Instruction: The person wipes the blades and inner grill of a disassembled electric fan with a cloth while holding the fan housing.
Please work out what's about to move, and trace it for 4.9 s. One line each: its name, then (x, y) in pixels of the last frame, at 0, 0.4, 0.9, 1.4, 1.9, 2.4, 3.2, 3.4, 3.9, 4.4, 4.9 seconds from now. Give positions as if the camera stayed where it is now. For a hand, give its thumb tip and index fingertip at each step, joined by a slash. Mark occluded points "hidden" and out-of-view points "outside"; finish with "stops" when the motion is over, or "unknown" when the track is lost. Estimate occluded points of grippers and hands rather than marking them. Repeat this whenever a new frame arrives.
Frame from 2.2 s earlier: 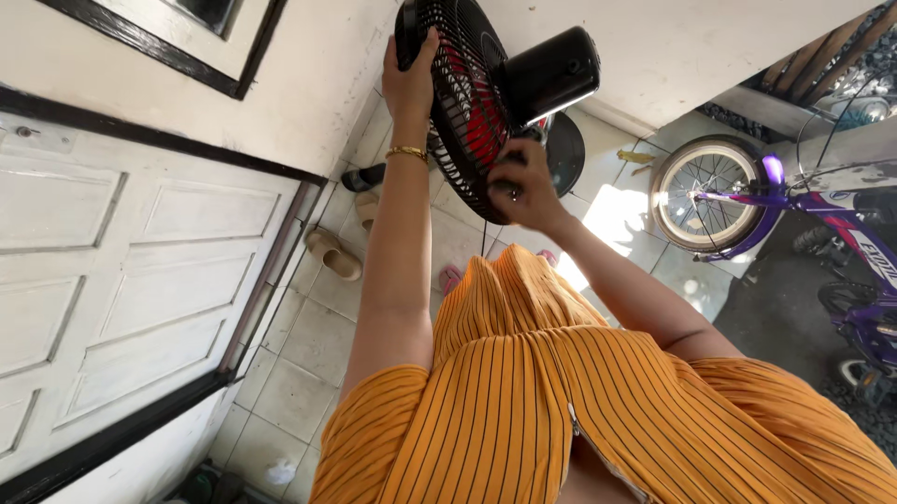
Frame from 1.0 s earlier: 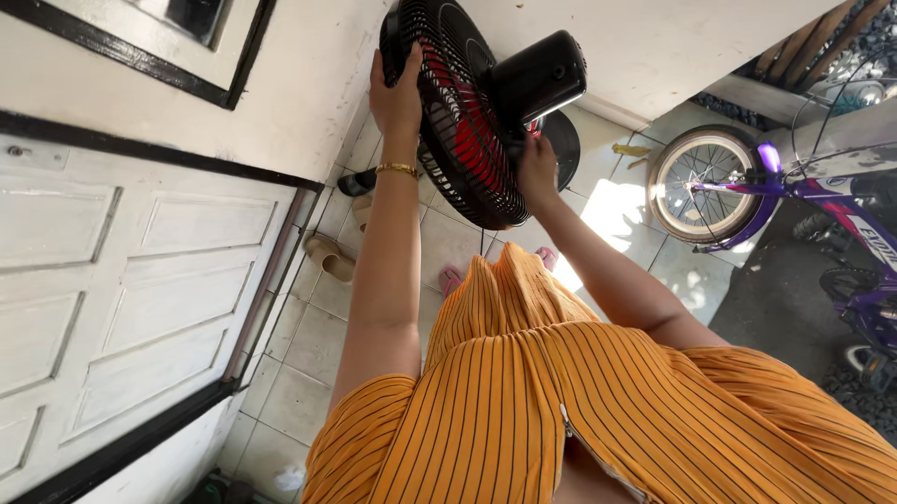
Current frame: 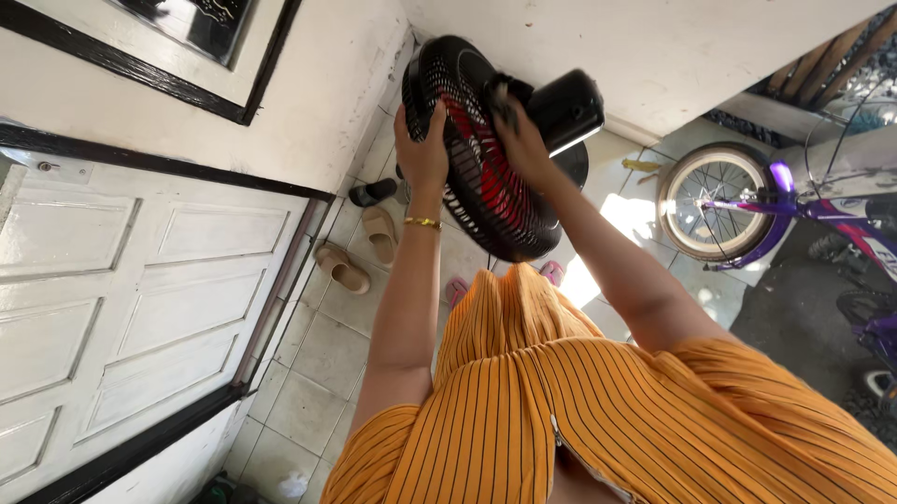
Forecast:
black electric fan with red blades: (493, 140) (499, 136) (506, 131) (513, 139) (507, 143) (510, 139) (511, 137) (506, 142) (518, 139) stops
dark patterned cloth: (502, 101) (536, 180) (548, 181) (529, 99) (538, 142) (571, 75) (569, 68) (600, 100) (545, 92) (561, 181) hidden
left hand: (444, 104)/(402, 103) (439, 107)/(400, 101) (441, 100)/(400, 99) (456, 114)/(411, 110) (449, 115)/(408, 112) (445, 114)/(402, 107) (436, 113)/(399, 117) (430, 121)/(394, 126) (454, 112)/(412, 111) (439, 118)/(402, 116) (438, 117)/(406, 110)
right hand: (500, 117)/(501, 96) (543, 178)/(537, 160) (547, 187)/(548, 171) (523, 86)/(540, 72) (563, 193)/(547, 175) (587, 97)/(590, 84) (584, 88)/(578, 70) (567, 157)/(579, 124) (529, 118)/(534, 89) (542, 187)/(544, 169) (544, 161)/(534, 159)

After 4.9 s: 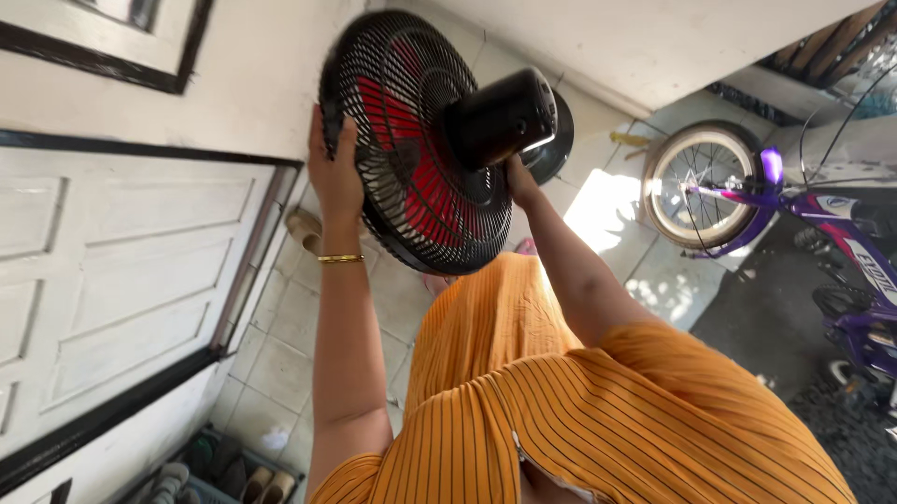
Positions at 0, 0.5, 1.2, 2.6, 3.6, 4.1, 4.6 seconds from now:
black electric fan with red blades: (442, 137) (441, 126) (444, 131) (437, 116) (447, 115) (447, 128) (439, 158)
dark patterned cloth: hidden hidden (511, 173) (457, 200) (499, 193) (482, 228) (413, 107)
left hand: (346, 120)/(318, 105) (338, 115)/(313, 102) (350, 107)/(323, 91) (347, 87)/(314, 73) (353, 89)/(322, 72) (363, 105)/(327, 90) (363, 133)/(334, 114)
right hand: (501, 146)/(492, 141) (498, 133)/(490, 131) (508, 178)/(491, 183) (440, 246)/(456, 208) (494, 186)/(491, 180) (487, 232)/(495, 212) (397, 131)/(407, 91)

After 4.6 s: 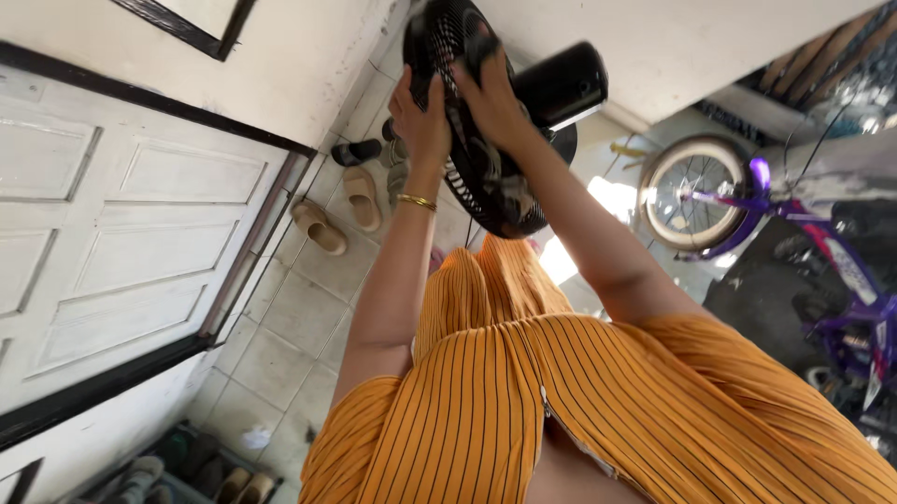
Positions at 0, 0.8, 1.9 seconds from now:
dark patterned cloth: (479, 63) (469, 34) (555, 203)
left hand: (436, 78)/(404, 65) (440, 82)/(408, 74) (442, 102)/(405, 97)
right hand: (465, 82)/(474, 50) (468, 28)/(467, 41) (550, 201)/(547, 188)

